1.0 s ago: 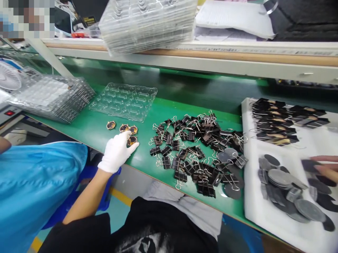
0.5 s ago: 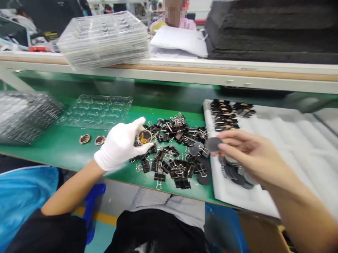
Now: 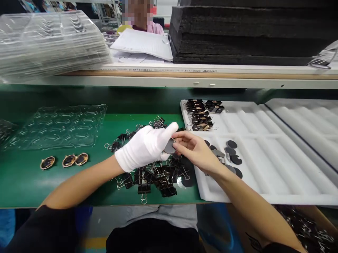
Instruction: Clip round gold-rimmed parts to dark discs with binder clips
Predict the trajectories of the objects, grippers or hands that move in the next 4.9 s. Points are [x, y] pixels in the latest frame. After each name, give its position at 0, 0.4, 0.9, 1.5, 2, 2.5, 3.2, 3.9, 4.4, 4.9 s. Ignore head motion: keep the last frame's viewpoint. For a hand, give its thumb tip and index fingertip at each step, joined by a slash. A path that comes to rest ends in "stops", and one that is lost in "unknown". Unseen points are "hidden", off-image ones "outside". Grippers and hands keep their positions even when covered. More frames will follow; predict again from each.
round gold-rimmed part: [147, 145] [169, 140] [177, 139] [174, 142] [170, 147] [170, 145] [174, 145] [181, 142] [192, 135] [190, 138]
dark round disc: [170, 146] [171, 141] [179, 138] [176, 142] [171, 146] [171, 144] [175, 146] [181, 144] [192, 136] [190, 139]
black binder clip: hidden hidden hidden hidden hidden [156, 127] [167, 138] [174, 141] [181, 137] [188, 148]
left hand: [168, 143]/[176, 125] [169, 149]/[173, 133] [144, 127]/[141, 130] [147, 129]/[141, 137] [146, 126]/[139, 134] [152, 122]/[147, 133] [168, 141]/[150, 147] [165, 146]/[148, 150] [159, 136]/[149, 143] [150, 139]/[145, 143]
right hand: [172, 145]/[171, 138] [172, 142]/[170, 137] [176, 139]/[177, 137] [173, 142]/[172, 140] [168, 146]/[168, 143] [168, 145]/[165, 142] [171, 149]/[172, 145] [177, 145]/[177, 139] [190, 136]/[189, 133] [187, 136]/[186, 138]

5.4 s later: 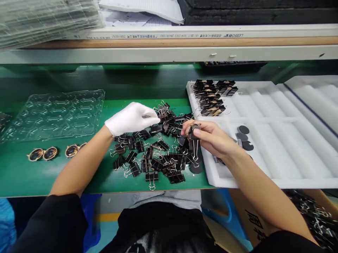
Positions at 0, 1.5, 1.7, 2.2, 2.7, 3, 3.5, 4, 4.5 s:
round gold-rimmed part: [194, 131] [194, 135] [194, 137] [194, 140] [191, 133] [188, 130] [189, 128] [233, 102] [239, 89]
dark round disc: [195, 131] [193, 136] [193, 138] [194, 142] hidden hidden hidden hidden hidden
black binder clip: [194, 142] hidden hidden hidden [202, 135] [199, 128] [200, 128] [243, 101] hidden
black binder clip: hidden [183, 135] [184, 136] [186, 139] [180, 132] [179, 128] [179, 128] [223, 106] [229, 92]
left hand: [160, 120]/[154, 125] [177, 130]/[155, 136] [177, 131]/[156, 137] [179, 134]/[165, 142] [185, 130]/[179, 140] [185, 132]/[179, 135] [182, 124]/[181, 132] [178, 124]/[177, 117] [169, 121]/[171, 115]
right hand: [192, 131]/[187, 133] [184, 146]/[192, 144] [183, 147]/[191, 147] [185, 150]/[192, 150] [189, 137]/[189, 118] [191, 132]/[191, 126] [194, 126]/[192, 125] [231, 108]/[229, 104] [233, 94]/[234, 89]

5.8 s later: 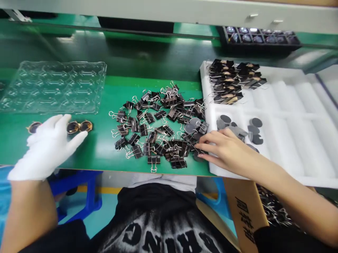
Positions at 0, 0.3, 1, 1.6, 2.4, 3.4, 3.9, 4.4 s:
round gold-rimmed part: [86, 126] [86, 126] [97, 123] [171, 119] [182, 113] [239, 89] [221, 114] [198, 120]
dark round disc: hidden hidden hidden [232, 131] [191, 115] [238, 89] [216, 114] [195, 122]
black binder clip: hidden hidden hidden hidden hidden hidden [199, 99] [187, 115]
left hand: [84, 129]/[73, 116] [84, 137]/[74, 120] [104, 127]/[97, 121] [173, 130]/[164, 113] [186, 118]/[181, 108] [200, 138]/[197, 145] [198, 114]/[184, 120] [188, 115]/[165, 117]
right hand: [200, 152]/[196, 149] [204, 149]/[197, 150] [202, 141]/[197, 140] [242, 139]/[241, 129] [194, 123]/[190, 110] [241, 87]/[233, 91] [223, 113]/[208, 109] [194, 124]/[193, 118]

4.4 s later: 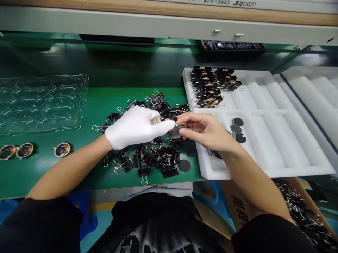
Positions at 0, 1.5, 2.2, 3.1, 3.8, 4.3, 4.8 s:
round gold-rimmed part: [179, 130] [210, 100] [180, 124] [183, 127] [185, 128] [183, 124] [184, 128]
black binder clip: [170, 124] [208, 113] hidden hidden hidden hidden [196, 127]
black binder clip: hidden hidden [172, 115] [172, 122] [174, 125] [173, 123] [174, 126]
left hand: [171, 124]/[148, 129] [175, 144]/[164, 143] [172, 124]/[159, 121] [165, 114]/[149, 128] [168, 119]/[153, 133] [167, 105]/[165, 125] [173, 123]/[172, 114]
right hand: [178, 133]/[176, 127] [212, 91]/[206, 100] [175, 131]/[175, 126] [172, 139]/[176, 119] [173, 139]/[173, 128] [187, 122]/[177, 109] [189, 136]/[185, 109]

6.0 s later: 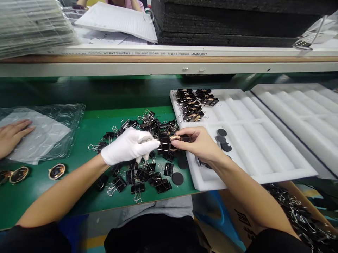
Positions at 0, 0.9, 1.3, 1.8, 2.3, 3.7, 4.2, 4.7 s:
round gold-rimmed part: [175, 141] [175, 140] [174, 138] [173, 140] [211, 113] [209, 108] stops
round gold-rimmed part: [57, 171] [57, 171] [57, 171] [57, 171] [57, 171] [57, 171] [57, 174] [102, 150]
black binder clip: [184, 139] [186, 139] [185, 137] [183, 141] [222, 112] hidden hidden hidden
black binder clip: [164, 143] [167, 144] [164, 139] [165, 142] [202, 116] hidden hidden hidden
left hand: [159, 145]/[149, 154] [162, 144]/[149, 156] [158, 133]/[154, 142] [163, 145]/[155, 149] [159, 142]/[161, 134] [109, 154]/[114, 138] [67, 176]/[59, 161] [113, 155]/[100, 128]
right hand: [170, 143]/[170, 140] [170, 144]/[171, 141] [173, 139]/[172, 136] [169, 143]/[171, 142] [211, 117]/[209, 112] [224, 129]/[223, 123] unknown

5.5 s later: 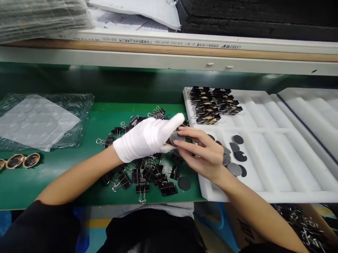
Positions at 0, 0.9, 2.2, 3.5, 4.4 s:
round gold-rimmed part: hidden [177, 139] [179, 140] [183, 147] [179, 152]
dark round disc: [177, 138] [180, 138] [180, 139] [186, 145] [182, 151]
black binder clip: hidden hidden [168, 137] [176, 138] [169, 142]
left hand: [174, 139]/[185, 117] [168, 139]/[167, 137] [175, 143]/[176, 137] [174, 135]/[157, 146] [170, 145]/[152, 143]
right hand: [181, 147]/[174, 145] [179, 140]/[183, 134] [178, 142]/[181, 134] [184, 149]/[182, 139] [183, 153]/[180, 145]

